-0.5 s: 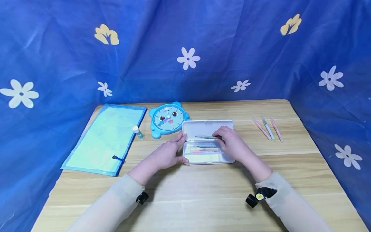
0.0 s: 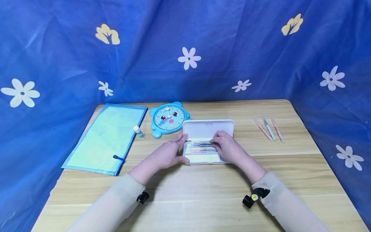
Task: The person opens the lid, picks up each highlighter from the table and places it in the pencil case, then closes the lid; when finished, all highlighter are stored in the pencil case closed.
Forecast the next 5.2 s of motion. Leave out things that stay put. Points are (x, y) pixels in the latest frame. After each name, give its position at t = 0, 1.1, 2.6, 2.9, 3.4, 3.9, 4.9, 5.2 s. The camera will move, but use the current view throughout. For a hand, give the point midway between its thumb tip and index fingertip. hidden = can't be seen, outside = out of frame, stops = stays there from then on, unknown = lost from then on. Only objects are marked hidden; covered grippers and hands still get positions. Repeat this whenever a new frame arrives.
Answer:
pink highlighter: (263, 130) (263, 130) (263, 130) (263, 130) (263, 129) (262, 132) (250, 121) (240, 126)
right hand: (202, 144) (202, 145) (245, 127) (254, 129) (258, 134) (257, 136) (249, 125) (238, 129)

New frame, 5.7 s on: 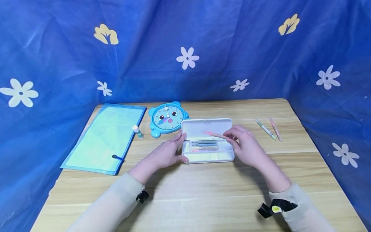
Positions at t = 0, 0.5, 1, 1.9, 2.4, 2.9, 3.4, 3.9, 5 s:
pink highlighter: (219, 136) (206, 148) (203, 153) (202, 157) stops
right hand: (216, 138) (204, 149) (201, 155) (200, 158) (204, 153) (215, 147) (234, 138) (255, 131) (261, 131)

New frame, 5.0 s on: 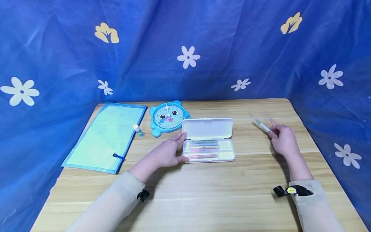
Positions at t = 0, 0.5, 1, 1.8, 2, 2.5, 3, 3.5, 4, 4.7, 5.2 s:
white and green highlighter: (264, 128) (259, 119) (239, 125) (206, 148) (203, 152) (203, 156) stops
right hand: (262, 131) (257, 123) (236, 128) (203, 149) (200, 153) (200, 157) (202, 153) (229, 137) (260, 128) (269, 133) (269, 134)

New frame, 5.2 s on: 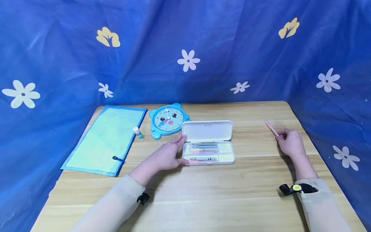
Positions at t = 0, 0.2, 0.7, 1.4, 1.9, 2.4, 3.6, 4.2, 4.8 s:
pink highlighter: (274, 131) (272, 129) (263, 125) (238, 132) (221, 140) (204, 152) (203, 155) stops
right hand: (269, 136) (268, 133) (257, 129) (231, 133) (212, 142) (197, 153) (202, 148) (222, 118) (221, 126)

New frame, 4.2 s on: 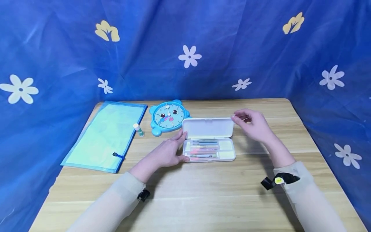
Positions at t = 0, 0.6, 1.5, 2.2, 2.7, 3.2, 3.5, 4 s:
white pencil case: (209, 140) (209, 140) (208, 141) (210, 144) (209, 147) stops
right hand: (224, 116) (222, 123) (221, 127) (223, 130) (224, 134) (222, 141) (222, 143) (220, 147)

